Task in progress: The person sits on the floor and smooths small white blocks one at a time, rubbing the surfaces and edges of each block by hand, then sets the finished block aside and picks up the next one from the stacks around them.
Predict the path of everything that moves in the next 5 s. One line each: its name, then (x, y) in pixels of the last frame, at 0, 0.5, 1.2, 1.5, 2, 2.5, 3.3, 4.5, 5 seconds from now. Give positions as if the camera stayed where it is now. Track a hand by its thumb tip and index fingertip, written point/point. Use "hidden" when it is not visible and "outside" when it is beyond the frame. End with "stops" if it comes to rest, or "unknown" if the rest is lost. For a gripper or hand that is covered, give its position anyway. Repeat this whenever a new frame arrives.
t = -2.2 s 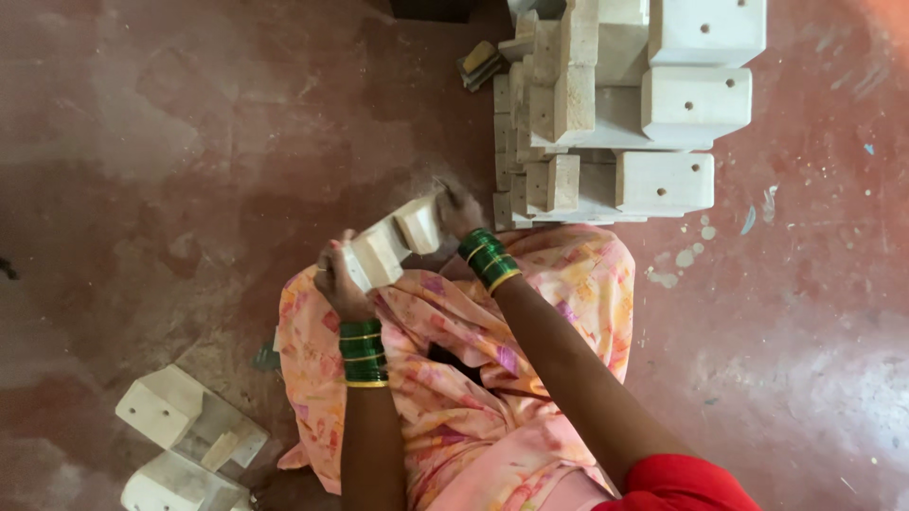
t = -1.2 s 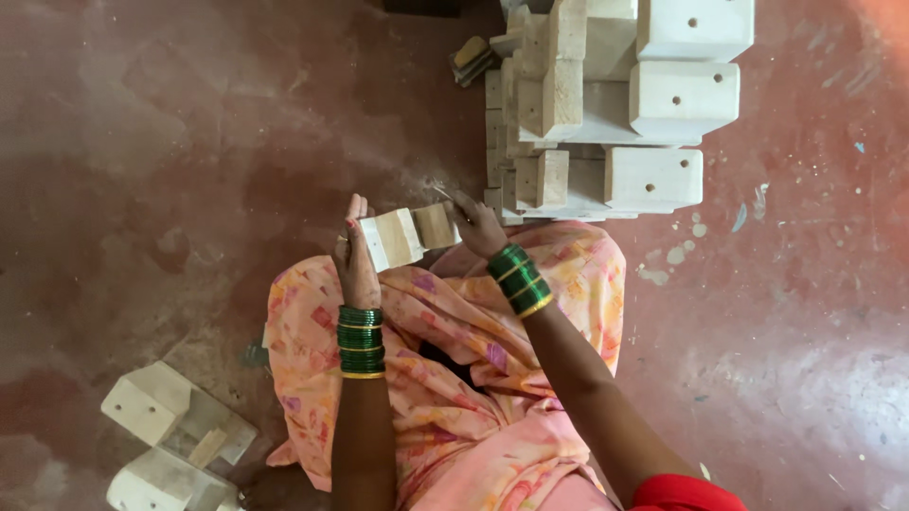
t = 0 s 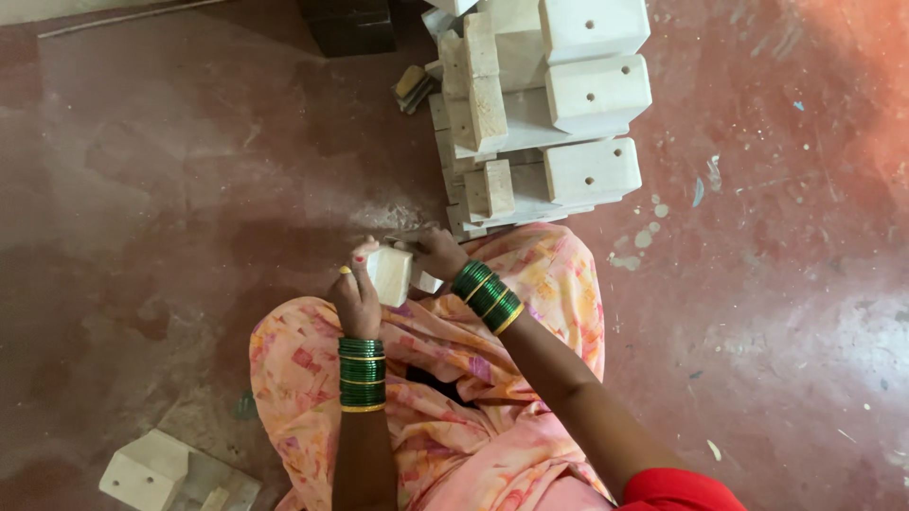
white stepped block with holes: (398, 274) (404, 276) (389, 278) (401, 280) (374, 266) (354, 276) (374, 261) (349, 255) (362, 259)
small grey sandpaper piece: (408, 246) (389, 240) (404, 239) (424, 243) (412, 250) (397, 256) (375, 254) (418, 260) (401, 272)
left hand: (359, 257)/(370, 243) (368, 254)/(372, 245) (343, 262)/(325, 240) (363, 257)/(343, 247) (346, 254)/(317, 218) (307, 257)/(287, 246) (348, 252)/(343, 224) (334, 262)/(327, 227) (341, 265)/(319, 217)
right hand: (398, 248)/(391, 236) (390, 249)/(378, 244) (380, 247)/(381, 246) (407, 241)/(396, 236) (406, 237)/(402, 232) (381, 260)/(376, 243) (384, 265)/(371, 247) (420, 251)/(415, 233) (400, 255)/(387, 247)

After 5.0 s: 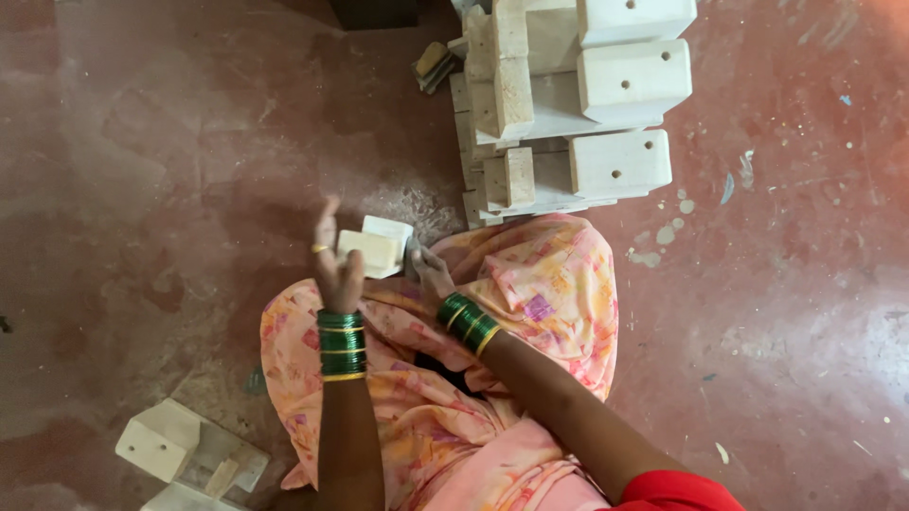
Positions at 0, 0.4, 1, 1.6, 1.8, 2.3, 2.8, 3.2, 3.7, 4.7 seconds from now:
white stepped block with holes: (375, 247) (387, 267) (357, 277) (157, 382) (181, 395) (190, 421) stops
white stepped block with holes: (185, 501) (185, 501) (185, 501) (185, 501) (185, 501) (185, 501) (185, 501) (143, 509) (128, 505) outside
small grey sandpaper piece: (413, 257) (416, 233) (459, 248) (468, 228) (460, 229) (453, 233) (457, 232) (454, 233) (454, 236) (447, 243)
left hand: (353, 248)/(333, 198) (365, 273)/(338, 210) (325, 308)/(314, 292) (218, 380)/(202, 382) (224, 423)/(223, 421) (217, 381)/(140, 444) (154, 415)/(85, 493) (163, 474)/outside (195, 428)/(206, 482) (195, 423)/(181, 490)
right hand: (413, 239)/(401, 231) (403, 223)/(394, 225) (466, 235)/(456, 231) (452, 215)/(448, 206) (451, 211)/(448, 209) (445, 214)/(441, 218) (450, 215)/(445, 210) (447, 215)/(443, 210) (443, 216)/(440, 211) (427, 260)/(436, 214)

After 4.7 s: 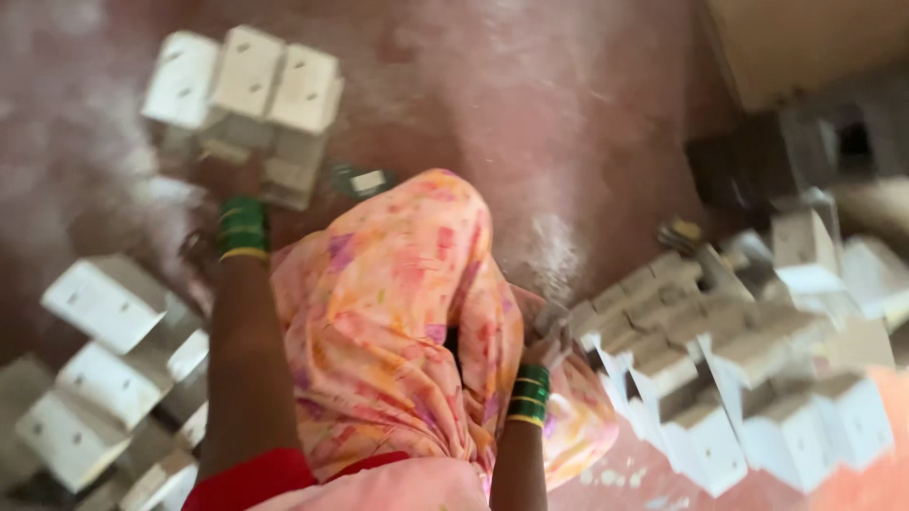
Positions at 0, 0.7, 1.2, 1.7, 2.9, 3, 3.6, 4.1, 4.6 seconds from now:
white stepped block with holes: (787, 429) (787, 429) (778, 428) (732, 432) (521, 280) (523, 279) (522, 276) (529, 284) (531, 274)
white stepped block with holes: (176, 102) (234, 143) (284, 178) stops
small grey sandpaper piece: (551, 321) (541, 332) (827, 483) (764, 497) (542, 289) (544, 298) (527, 276) (544, 273) (559, 272)
left hand: (268, 131)/(176, 139) (268, 167)/(201, 157) (339, 166)/(305, 148) (519, 293)/(536, 255) (509, 248)/(510, 246) (507, 240)/(509, 238) (515, 242)/(504, 238) (517, 246)/(528, 237) (510, 232)/(525, 218)
right hand: (528, 308)/(572, 300) (546, 328)/(561, 319) (752, 403)/(831, 487) (660, 392)/(764, 490) (544, 282)/(548, 268) (535, 282)/(551, 266) (523, 284)/(534, 265) (552, 257)/(559, 245) (552, 260)/(555, 241)

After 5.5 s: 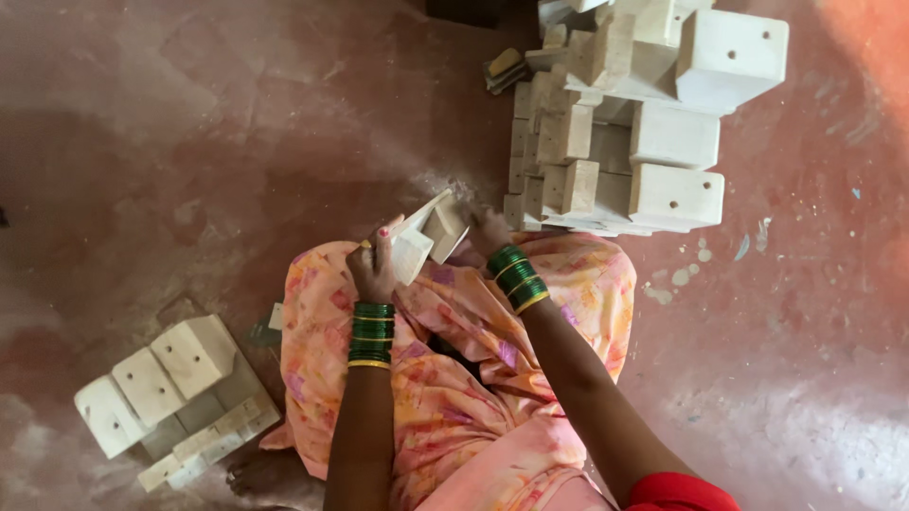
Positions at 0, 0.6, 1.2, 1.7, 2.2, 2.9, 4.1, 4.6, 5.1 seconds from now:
white stepped block with holes: (425, 236) (423, 232) (416, 229) (420, 232) (419, 227) (410, 226) (399, 222) stops
small grey sandpaper piece: (463, 207) (463, 204) (452, 194) (460, 202) (403, 210) (410, 226) (406, 225) (402, 218) (447, 231)
left hand: (379, 227)/(392, 217) (381, 228)/(393, 214) (366, 227)/(383, 215) (372, 231)/(389, 221) (362, 235)/(385, 218) (338, 227)/(364, 219) (325, 233)/(353, 221) (326, 232)/(360, 216) (326, 231)/(346, 223)
right hand: (449, 232)/(448, 201) (454, 194)/(445, 182) (439, 201)/(431, 188) (449, 200)/(442, 189) (404, 214)/(395, 192) (402, 255)/(401, 218) (396, 246)/(402, 213) (401, 243)/(405, 218) (457, 234)/(455, 231)

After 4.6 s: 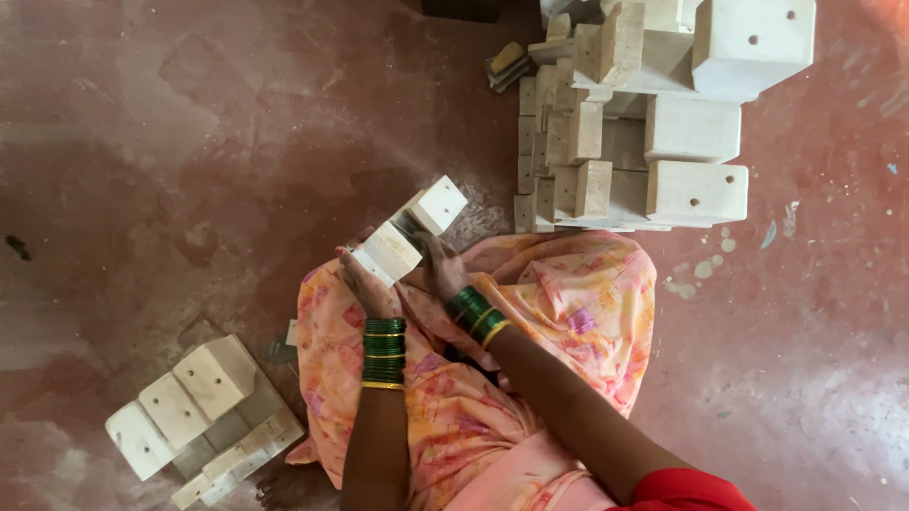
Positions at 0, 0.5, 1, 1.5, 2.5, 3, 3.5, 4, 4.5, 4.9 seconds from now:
small grey sandpaper piece: (412, 227) (459, 238) (439, 193) (466, 197) (464, 184) (465, 184) (451, 202) (427, 225) (437, 238) (437, 217)
left hand: (335, 248)/(369, 228) (335, 246)/(356, 235) (326, 246)/(354, 235) (349, 249)/(376, 239) (368, 229)/(367, 231) (369, 228)/(362, 233) (366, 224)/(362, 233) (364, 224)/(365, 236) (378, 225)/(376, 234) (372, 223)/(370, 233)
right hand: (412, 252)/(414, 227) (469, 240)/(466, 237) (417, 201)/(423, 171) (456, 176)/(449, 175) (451, 180)/(455, 175) (449, 183)/(452, 174) (440, 209)/(437, 187) (432, 251)/(417, 223) (449, 258)/(432, 228) (442, 246)/(421, 216)

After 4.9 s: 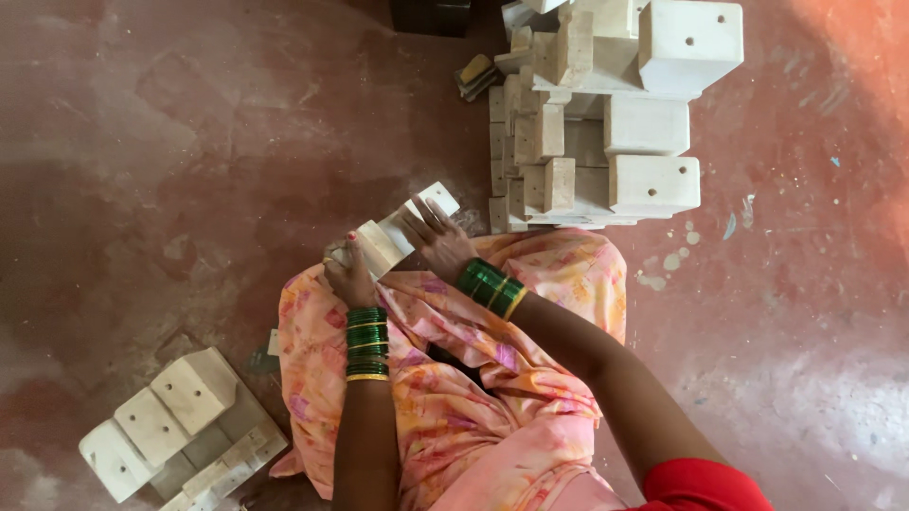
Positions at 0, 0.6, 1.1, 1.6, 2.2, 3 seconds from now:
small grey sandpaper piece: (415, 220) (434, 238) (443, 225) (439, 218) (414, 246) (374, 252)
left hand: (351, 227)/(349, 238) (347, 232)/(347, 245) (344, 226)/(345, 239) (337, 228)/(342, 238) (310, 245)/(332, 231) (331, 239)/(340, 228)
right hand: (421, 248)/(399, 219) (432, 227)/(430, 209) (429, 215)/(422, 206) (430, 214)/(425, 201) (419, 242)/(409, 229) (393, 277)/(381, 244)

